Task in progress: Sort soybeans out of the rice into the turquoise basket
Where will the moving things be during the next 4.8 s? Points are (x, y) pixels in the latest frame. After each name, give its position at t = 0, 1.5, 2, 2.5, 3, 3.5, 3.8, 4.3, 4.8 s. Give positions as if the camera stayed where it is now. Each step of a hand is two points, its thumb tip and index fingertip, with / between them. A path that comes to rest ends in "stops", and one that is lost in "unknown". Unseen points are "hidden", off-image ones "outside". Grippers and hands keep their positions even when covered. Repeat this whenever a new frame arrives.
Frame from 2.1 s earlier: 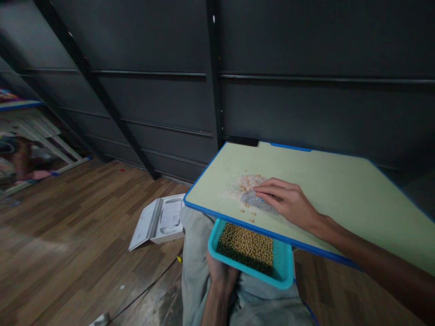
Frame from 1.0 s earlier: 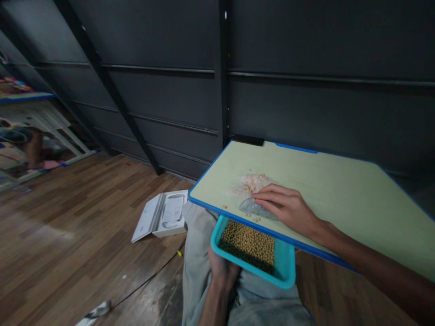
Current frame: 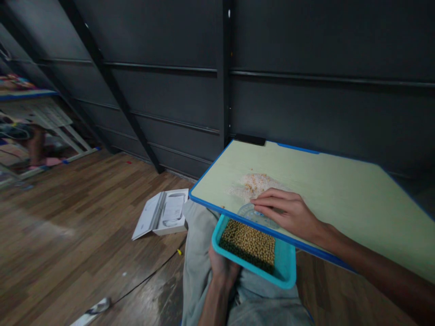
turquoise basket of soybeans: (254, 250) (244, 242) stops
clear plastic protractor: (255, 214) (254, 162) (250, 175) (248, 180) (251, 182) (244, 191) (243, 195) (241, 198) (239, 201)
left hand: (225, 232)/(230, 222) (216, 233)/(218, 223) (217, 233)/(220, 222) (217, 232)/(221, 222) (217, 232)/(222, 223) (217, 232)/(222, 223) (217, 231)/(224, 220) (217, 230)/(223, 220) (218, 228)/(225, 216)
right hand: (259, 210)/(250, 205) (251, 156)/(250, 158) (246, 170)/(244, 172) (247, 173)/(244, 177) (254, 173)/(248, 176) (248, 186)/(238, 183) (247, 191)/(238, 187) (246, 194)/(236, 190) (244, 197)/(234, 194)

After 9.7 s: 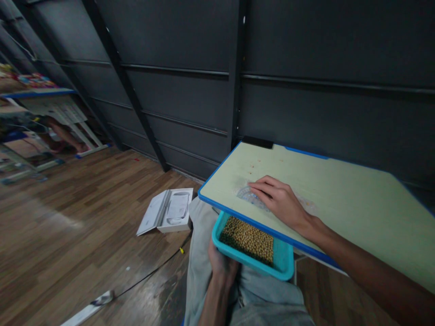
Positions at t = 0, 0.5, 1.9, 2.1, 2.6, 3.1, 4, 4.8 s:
clear plastic protractor: (251, 196) (259, 184) (253, 192) (252, 196) (249, 203) (248, 207) (256, 191) (254, 197)
right hand: (255, 192)/(247, 188) (265, 180)/(258, 175) (258, 188)/(250, 184) (255, 192)/(248, 187) (253, 197)/(244, 193) (252, 200)/(243, 197) (261, 185)/(254, 183) (256, 191)/(250, 188)

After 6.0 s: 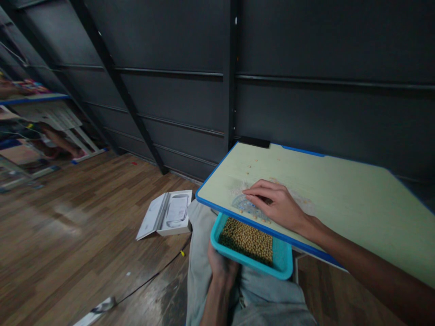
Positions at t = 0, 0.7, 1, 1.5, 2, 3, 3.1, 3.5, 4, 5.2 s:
clear plastic protractor: (248, 205) (247, 206) (246, 207) (245, 209) (251, 199) (249, 209) (251, 207) (255, 195) (288, 154) (245, 175)
right hand: (250, 198)/(242, 196) (249, 199)/(240, 197) (248, 201)/(239, 197) (247, 203)/(238, 201) (253, 193)/(245, 188) (251, 202)/(241, 200) (253, 199)/(243, 198) (259, 188)/(250, 186) (290, 145)/(288, 146) (240, 170)/(238, 169)

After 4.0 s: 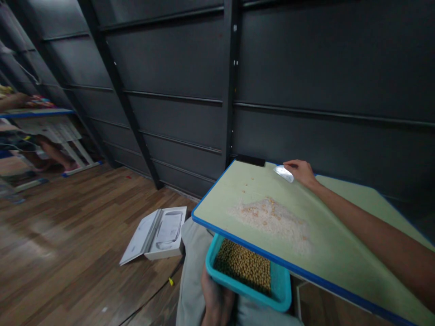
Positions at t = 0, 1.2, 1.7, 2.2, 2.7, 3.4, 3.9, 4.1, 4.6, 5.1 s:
clear plastic protractor: (283, 173) (242, 194) (242, 199) (243, 203) (250, 198) (252, 204) (247, 207) (245, 210) (243, 215) (242, 216)
right hand: (285, 165)/(283, 165) (238, 188)/(236, 188) (240, 193)/(237, 193) (243, 196)/(239, 197) (252, 191)/(246, 191) (254, 195)/(250, 195) (251, 201)/(244, 200) (250, 204)/(242, 202) (247, 207)/(239, 205) (246, 209)/(237, 207)

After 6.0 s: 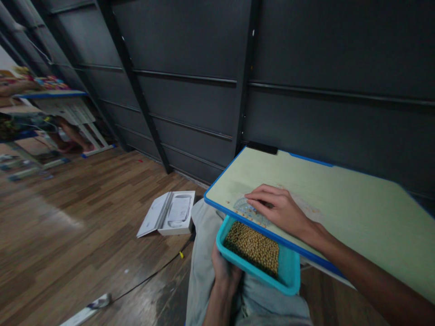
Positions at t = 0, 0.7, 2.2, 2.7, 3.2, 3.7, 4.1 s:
turquoise basket of soybeans: (258, 253) (257, 252) (246, 245) (248, 245) stops
clear plastic protractor: (250, 208) (249, 210) (246, 201) (238, 205) (250, 198) (247, 202) (244, 208)
left hand: (228, 233)/(235, 223) (228, 234)/(235, 224) (212, 239)/(221, 227) (216, 239)/(220, 230) (220, 238)/(222, 228) (222, 236)/(224, 226) (222, 236)/(227, 226)
right hand: (253, 203)/(244, 201) (251, 204)/(244, 202) (250, 197)/(243, 195) (240, 196)/(232, 195) (253, 190)/(246, 190) (251, 195)/(243, 193) (247, 200)/(240, 199)

